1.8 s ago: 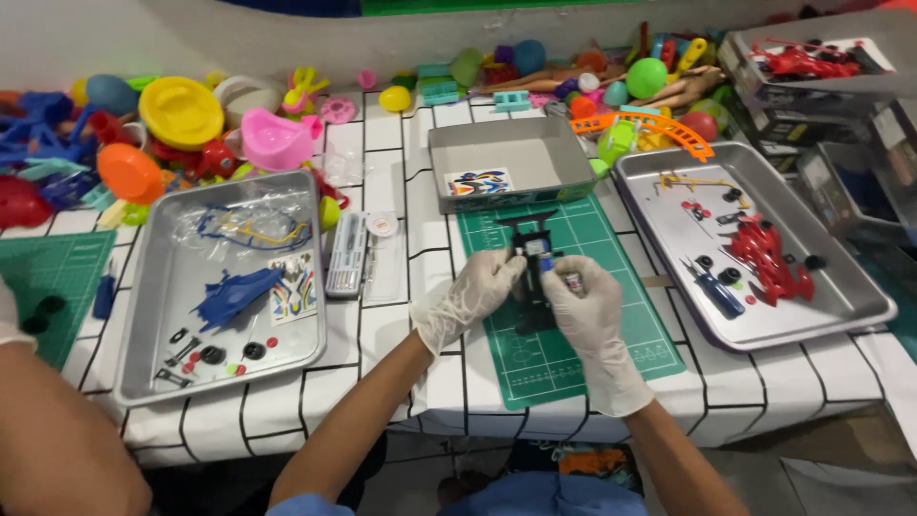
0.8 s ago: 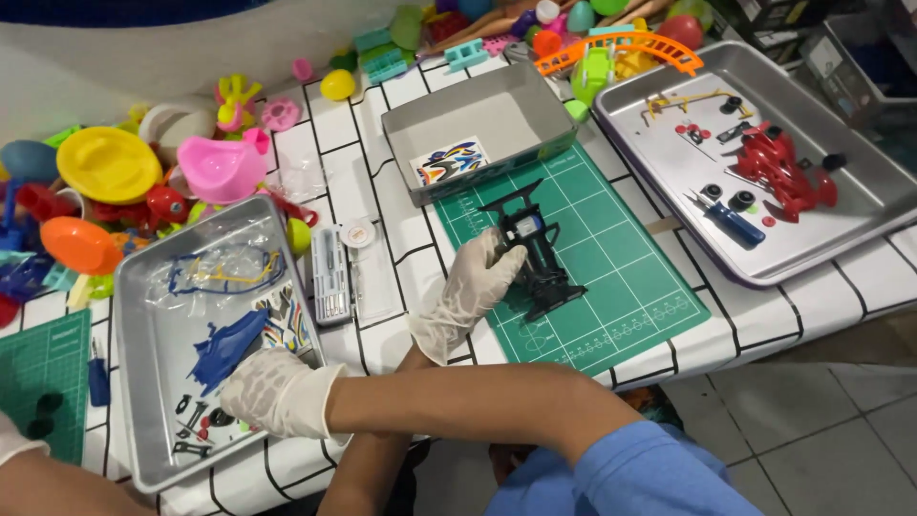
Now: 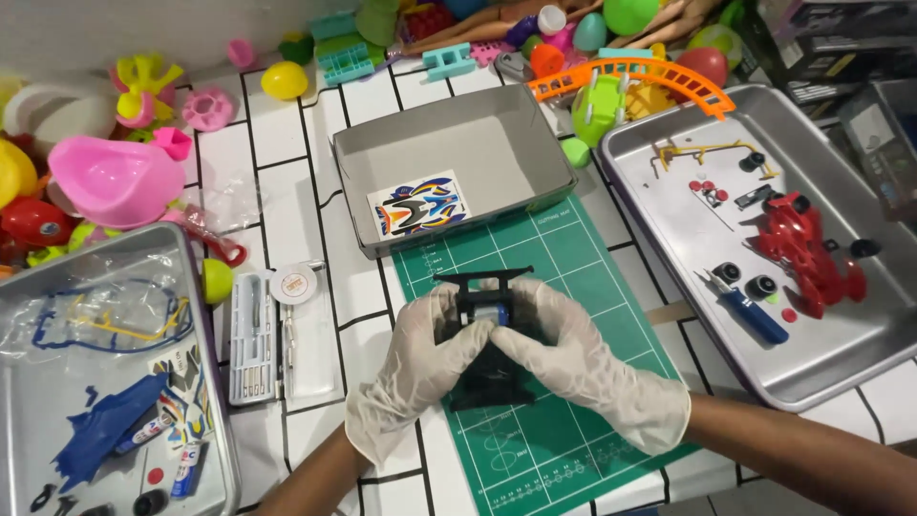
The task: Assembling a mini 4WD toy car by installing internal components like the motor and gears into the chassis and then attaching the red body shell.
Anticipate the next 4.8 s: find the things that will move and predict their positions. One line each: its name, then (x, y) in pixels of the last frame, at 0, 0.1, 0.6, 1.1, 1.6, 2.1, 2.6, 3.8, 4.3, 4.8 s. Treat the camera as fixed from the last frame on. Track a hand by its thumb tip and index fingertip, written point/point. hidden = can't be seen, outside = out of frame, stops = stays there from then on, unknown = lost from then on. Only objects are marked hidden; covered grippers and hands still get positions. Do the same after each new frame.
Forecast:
black toy car chassis with motor: (487, 337) (485, 335) (507, 331) (481, 335) (475, 323) (487, 356) (489, 326) (505, 342) (510, 344) (513, 334)
left hand: (500, 323)/(490, 311) (494, 319)/(483, 311) (486, 353)/(479, 311) (477, 339)/(481, 324) (458, 311)/(481, 307) (491, 366)/(473, 343) (484, 324)/(478, 292) (525, 417)/(487, 386) (542, 425)/(512, 374) (542, 437)/(535, 357)
right hand: (486, 338)/(484, 290) (480, 329)/(472, 302) (514, 299)/(499, 267) (506, 356)/(496, 294) (502, 345)/(487, 283) (498, 327)/(492, 321) (545, 263)/(545, 222) (756, 305)/(747, 273) (772, 305)/(781, 294) (801, 261)/(808, 268)

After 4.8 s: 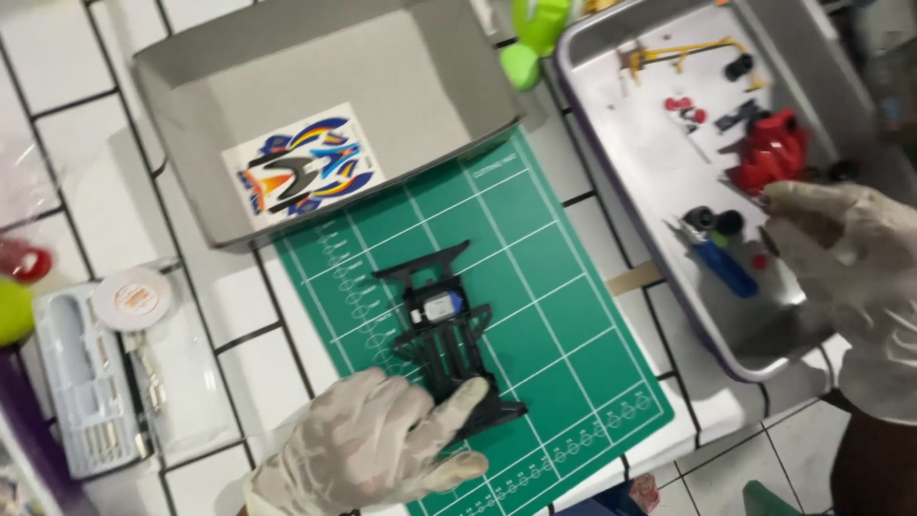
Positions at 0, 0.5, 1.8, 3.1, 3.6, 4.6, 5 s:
black toy car chassis with motor: (449, 341) (460, 373) (470, 384) (456, 419) (429, 439) (444, 400) (458, 404)
small black plastic cover clip: (738, 116) (738, 116) hidden (535, 330) (454, 353) (435, 378) (448, 367)
red car body shell: (771, 152) (772, 190) (771, 216) stops
left hand: (492, 467)/(477, 384) (395, 368)/(365, 341) (439, 376)/(488, 344) (424, 339)/(416, 296) (444, 412)/(442, 396) (426, 416)/(432, 390) (415, 354)/(401, 343)
right hand: (776, 197)/(785, 206) (798, 242)/(791, 198) (704, 149)/(698, 128) (547, 355)/(543, 324) (476, 380)/(444, 311) (483, 399)/(450, 363) (544, 335)/(498, 345)

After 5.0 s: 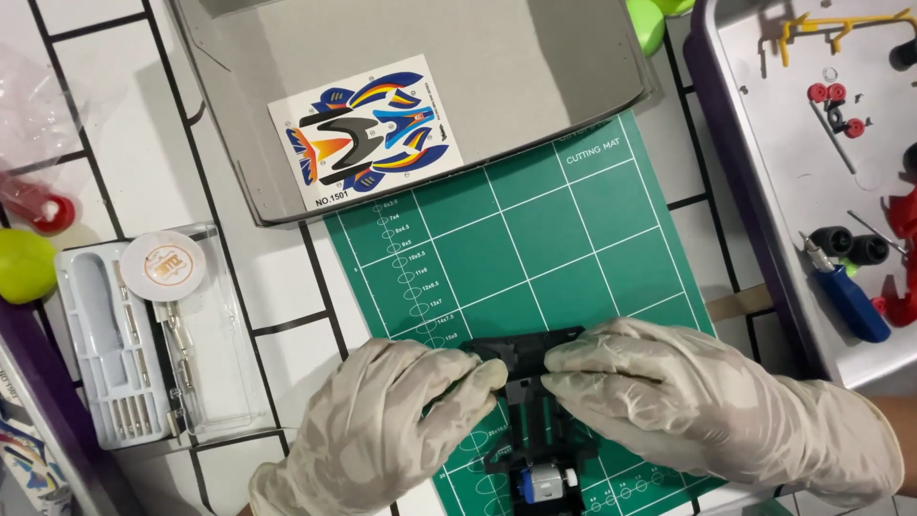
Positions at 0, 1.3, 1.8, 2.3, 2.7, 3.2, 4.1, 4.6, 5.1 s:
black toy car chassis with motor: (536, 430) (542, 428) (549, 423) (558, 410) (562, 404) (553, 412) (567, 390) stops
small black plastic cover clip: (524, 384) (527, 380) (532, 373) (547, 361) (549, 369) (538, 378) (562, 356) stops
left hand: (501, 376)/(491, 364) (494, 404)/(482, 402) (514, 392)/(475, 377) (532, 417)/(481, 308) (553, 389)/(560, 313) (543, 391)/(561, 342) (546, 390)/(555, 347) (529, 378)/(539, 355) (532, 378)/(521, 403)
right hand: (625, 351)/(570, 355) (553, 395)/(540, 366) (578, 371)/(548, 310) (573, 370)/(564, 337) (574, 384)/(568, 353) (569, 393)/(557, 358) (594, 357)/(583, 322) (597, 343)/(604, 321) (609, 345)/(610, 319)

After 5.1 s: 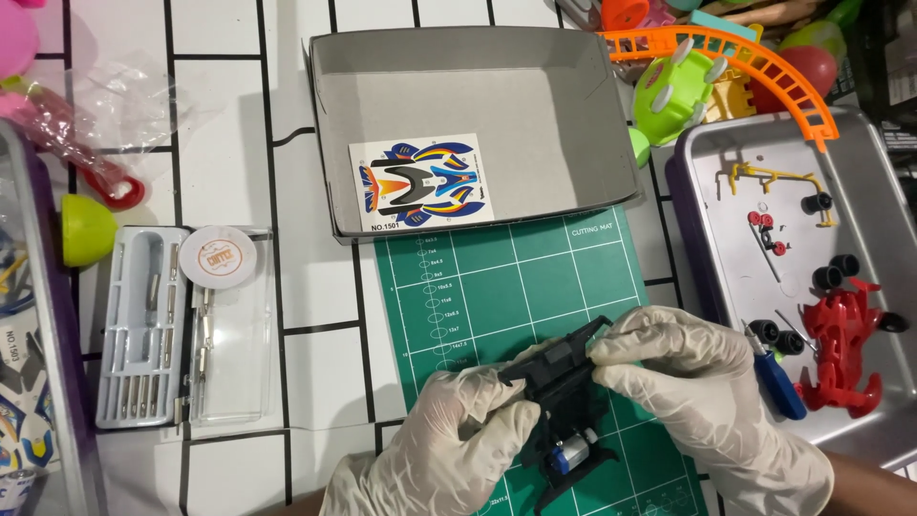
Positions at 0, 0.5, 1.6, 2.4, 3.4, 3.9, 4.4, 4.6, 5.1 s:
black toy car chassis with motor: (563, 411) (563, 409) (560, 416) (555, 418) (547, 425) (547, 423) (552, 426) (554, 428) (555, 435)
small black plastic cover clip: (562, 386) (563, 385) (549, 406) (552, 401) (549, 390) (548, 389) (551, 398) (550, 397) (553, 403)
left hand: (534, 403)/(521, 425) (543, 416)/(547, 361) (558, 432)/(553, 377) (528, 413)/(540, 375) (529, 394)/(506, 421) (525, 395)/(497, 422) (537, 406)/(506, 426) (531, 415)/(520, 406) (537, 417)/(510, 412)
right hand: (602, 377)/(605, 355) (594, 385)/(607, 352) (596, 430)/(584, 380) (596, 397)/(589, 362) (586, 390)/(584, 382) (580, 389)/(574, 382) (573, 391)/(594, 404) (573, 394)/(591, 398) (575, 391)/(591, 409)

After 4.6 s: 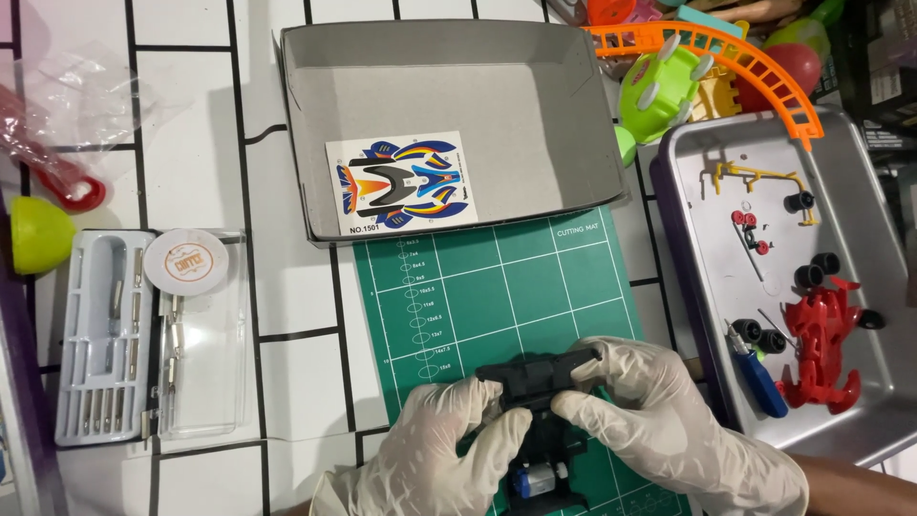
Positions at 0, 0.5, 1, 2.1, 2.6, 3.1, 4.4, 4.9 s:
black toy car chassis with motor: (540, 433) (541, 441) (536, 440) (589, 515) (553, 458) (538, 447) (504, 426) (516, 468)
small black plastic cover clip: (536, 401) (540, 408) (535, 407) hidden (555, 430) (536, 374) hidden hidden
red car body shell: (821, 345) (821, 345) (821, 345) (821, 345) (821, 345) (821, 345) (827, 371) (811, 372)
left hand: (517, 420)/(506, 411) (524, 421)/(495, 416) (519, 407)/(493, 444) unknown
right hand: (560, 398)/(578, 402) (561, 396)/(578, 414) (552, 408)/(552, 401) (593, 482)/(584, 435) (578, 429)/(576, 431) (554, 421)/(528, 389) (839, 374)/(839, 336) (816, 410)/(792, 323)

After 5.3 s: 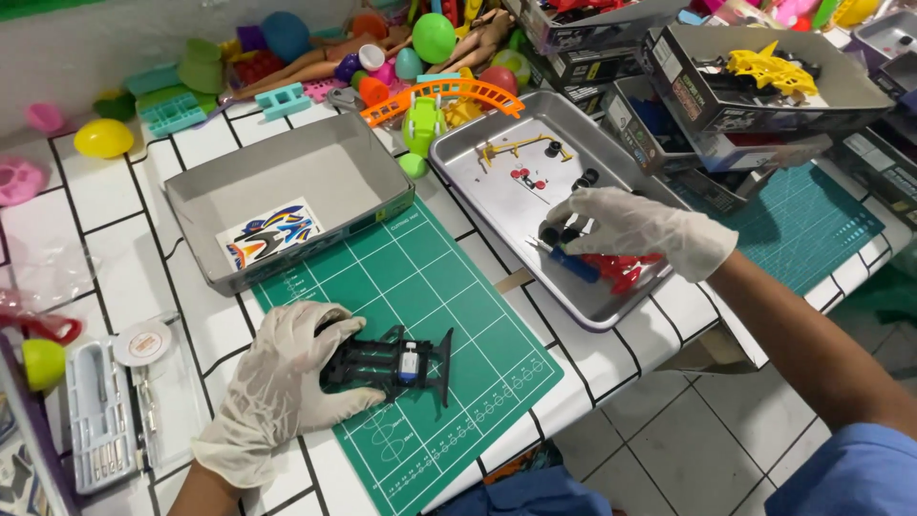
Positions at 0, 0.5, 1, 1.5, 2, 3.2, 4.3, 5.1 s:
black toy car chassis with motor: (387, 364) (387, 361) (388, 357) (383, 359) (363, 354) (362, 333) (385, 340) (400, 348)
black toy wheel: (569, 234) (561, 205) (554, 179) stops
left hand: (383, 397)/(364, 323) (382, 396)/(364, 317) (381, 404)/(360, 314) (368, 373)/(353, 332) (349, 375)/(333, 340) (359, 370)/(343, 313) (365, 370)/(357, 305) (421, 403)/(362, 341)
right hand: (572, 242)/(555, 216) (610, 168)/(596, 158) (621, 200)/(609, 201) (437, 304)/(423, 310) (368, 335)/(347, 328) (357, 360)/(347, 323) (512, 208)/(543, 202) (584, 224)/(599, 228)

